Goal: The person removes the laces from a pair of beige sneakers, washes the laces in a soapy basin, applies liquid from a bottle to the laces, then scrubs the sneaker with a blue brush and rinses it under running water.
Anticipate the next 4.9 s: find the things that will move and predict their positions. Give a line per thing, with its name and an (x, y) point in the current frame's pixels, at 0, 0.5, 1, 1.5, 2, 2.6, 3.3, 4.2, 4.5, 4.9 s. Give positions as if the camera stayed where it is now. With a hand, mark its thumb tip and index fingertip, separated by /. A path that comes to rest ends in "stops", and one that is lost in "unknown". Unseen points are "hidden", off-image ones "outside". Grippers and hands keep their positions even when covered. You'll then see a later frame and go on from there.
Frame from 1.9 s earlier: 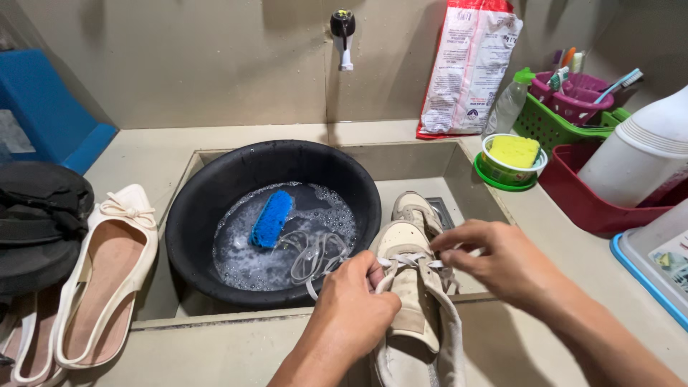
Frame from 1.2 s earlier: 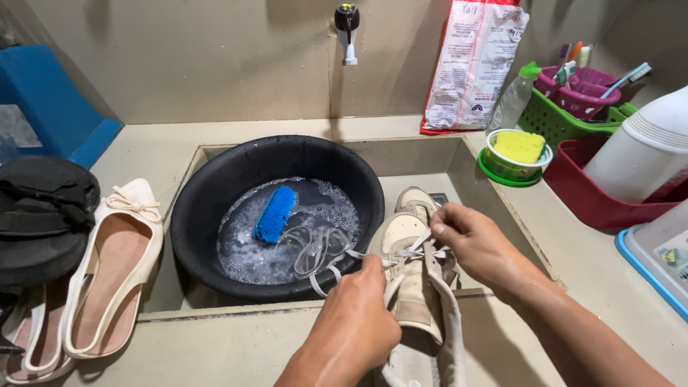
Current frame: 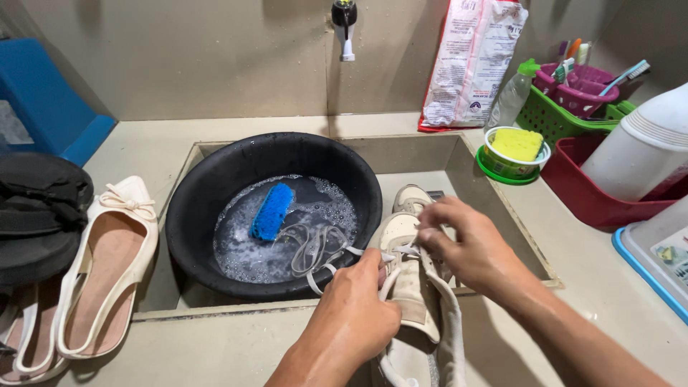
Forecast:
white shoelaces: (406, 250) (404, 254) (441, 239) (408, 255) (459, 238) (436, 239) (412, 257) (415, 249) (422, 253) (386, 243)
left hand: (382, 300)/(380, 270) (382, 304)/(380, 269) (380, 303)/(380, 275) (380, 303)/(379, 273) (382, 303)/(382, 274) (382, 303)/(382, 273) (382, 307)/(381, 276) (402, 232)/(394, 233) (399, 251)/(397, 247) (357, 230)/(358, 231)
right hand: (422, 231)/(424, 230) (420, 249)/(410, 231) (496, 205)/(492, 210) (430, 249)/(434, 241) (519, 192)/(519, 191) (477, 206)/(480, 200) (423, 258)/(422, 247) (436, 268)/(466, 271) (446, 291)/(443, 282) (449, 289)/(447, 290)

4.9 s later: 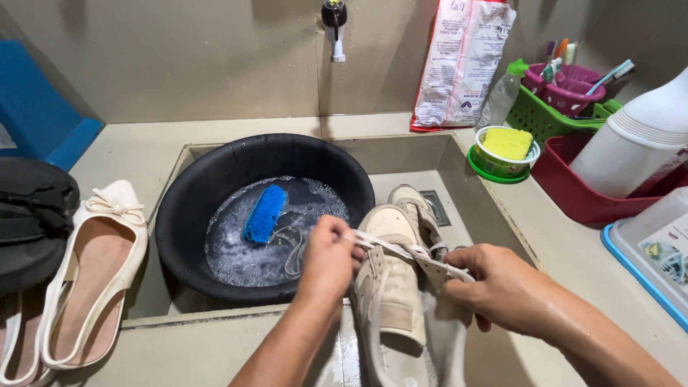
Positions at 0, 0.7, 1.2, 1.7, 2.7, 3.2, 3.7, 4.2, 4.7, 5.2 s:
beige sneaker: (403, 298) (411, 297) (415, 296) (416, 294) (419, 295) (430, 296) (432, 293) (449, 293) (470, 265) (439, 205)
white shoelaces: (382, 244) (354, 242) (392, 249) (346, 246) (347, 235) (309, 241) (389, 246) (302, 210) (337, 243) (354, 237)
black plastic basin: (265, 217) (265, 217) (265, 217) (265, 217) (265, 217) (265, 217) (265, 217) (265, 217) (263, 214) (281, 207)
left hand: (353, 231)/(354, 232) (305, 221)/(321, 206) (380, 244)/(378, 245) (285, 237)/(283, 230) (311, 228)/(317, 235) (237, 231)/(244, 227) (404, 262)/(394, 241) (296, 205)/(300, 209) (347, 268)/(342, 238) (366, 264)/(369, 240)
right hand: (445, 289)/(443, 290) (462, 282)/(459, 282) (462, 283)/(466, 291) (465, 284)/(468, 293) (466, 283)/(476, 296) (493, 289)/(487, 293) (480, 285)/(477, 297) (504, 292)/(496, 295) (501, 230)/(506, 239) (466, 178)/(471, 170)

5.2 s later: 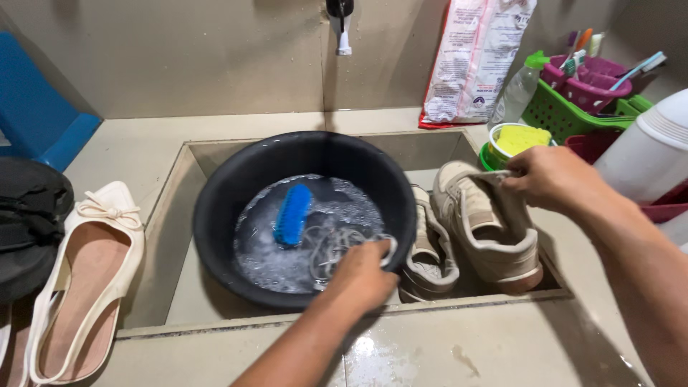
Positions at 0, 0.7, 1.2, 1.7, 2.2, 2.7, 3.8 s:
beige sneaker: (486, 224) (419, 185) stops
white shoelaces: (378, 247) (353, 243) (350, 249) (346, 196) (357, 198) (348, 194) (334, 164)
black plastic basin: (305, 219) (320, 204) stops
left hand: (391, 278)/(394, 250) (348, 259)/(342, 224) (349, 238)/(348, 229) (342, 173)/(357, 175) (345, 180)/(360, 183) (346, 185)/(361, 191) (313, 162)/(318, 161)
right hand: (503, 185)/(508, 175) (383, 224)/(370, 201) (359, 220)/(351, 222) (341, 161)/(344, 180) (340, 169)/(345, 183) (335, 177)/(344, 191) (356, 164)/(351, 176)

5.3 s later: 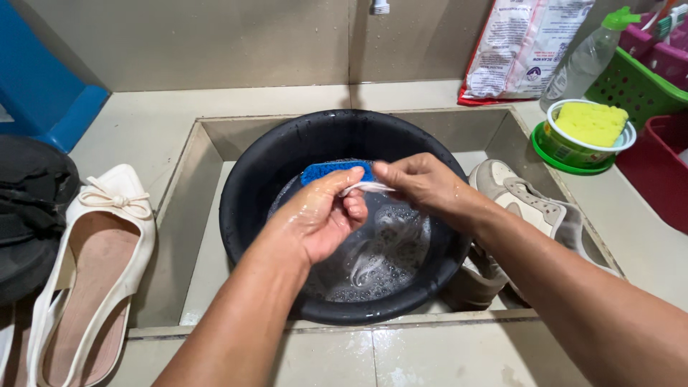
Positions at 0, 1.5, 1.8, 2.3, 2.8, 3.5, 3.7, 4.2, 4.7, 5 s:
white shoelaces: (369, 188) (377, 227) (393, 217) (387, 211) (393, 207) (393, 209) (391, 208) (358, 196) (354, 207) (355, 235)
left hand: (356, 168)/(349, 183) (365, 262)/(354, 243) (390, 208)/(393, 208) (386, 168)/(402, 168) (381, 168)/(395, 175) (389, 180)/(396, 193) (379, 179)/(393, 189) (300, 166)/(309, 194) (288, 204)/(283, 205) (322, 216)/(321, 212)
right hand: (383, 169)/(386, 198) (398, 155)/(394, 160) (385, 181)/(375, 208) (354, 126)/(372, 170) (369, 135)/(376, 169) (377, 156)/(395, 186) (378, 156)/(391, 183) (410, 153)/(435, 193) (407, 169)/(416, 191) (404, 257)/(395, 234)

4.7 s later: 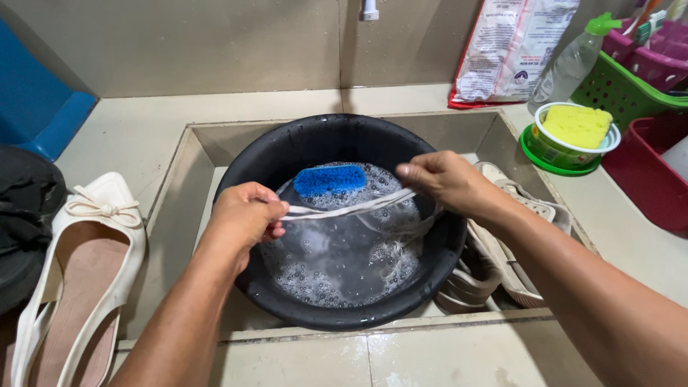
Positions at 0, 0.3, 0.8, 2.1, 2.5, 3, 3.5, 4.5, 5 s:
white shoelaces: (349, 209) (350, 236) (348, 216) (372, 204) (374, 213) (379, 210) (352, 204) (346, 198) (330, 203)
left hand: (283, 207)/(278, 208) (317, 218)/(316, 214) (348, 184)/(362, 187) (362, 192)/(382, 202) (367, 188)/(384, 198) (360, 181)/(381, 192) (331, 182)/(337, 191) (325, 157)/(334, 171) (353, 176)/(364, 173)
right hand: (401, 170)/(410, 192) (400, 257)/(390, 235) (323, 181)/(330, 192) (347, 165)/(365, 199) (350, 177)/(357, 198) (357, 159)/(371, 190) (393, 176)/(390, 184) (324, 151)/(313, 159) (333, 169)/(341, 195)

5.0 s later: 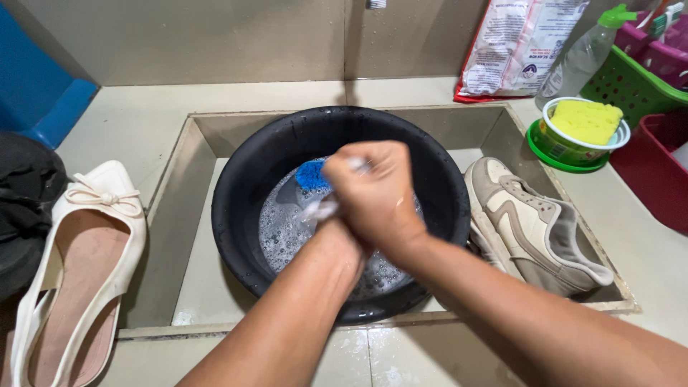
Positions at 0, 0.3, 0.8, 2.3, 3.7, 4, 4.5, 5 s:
white shoelaces: (333, 199) (356, 185) (360, 223) (352, 187) (349, 200) (365, 199) (359, 191) (368, 206)
left hand: (358, 173)/(369, 170) (332, 165)/(348, 185) (358, 213)/(356, 208) (347, 170)/(370, 169) (349, 170)/(372, 174) (348, 163)/(369, 163) (353, 175)/(374, 170) (355, 159)/(372, 172)
right hand: (337, 165)/(345, 192) (379, 158)/(385, 178) (355, 173)/(335, 190) (330, 173)/(336, 191) (325, 141)/(345, 185) (349, 158)/(351, 179) (340, 164)/(362, 186) (363, 158)/(374, 185)

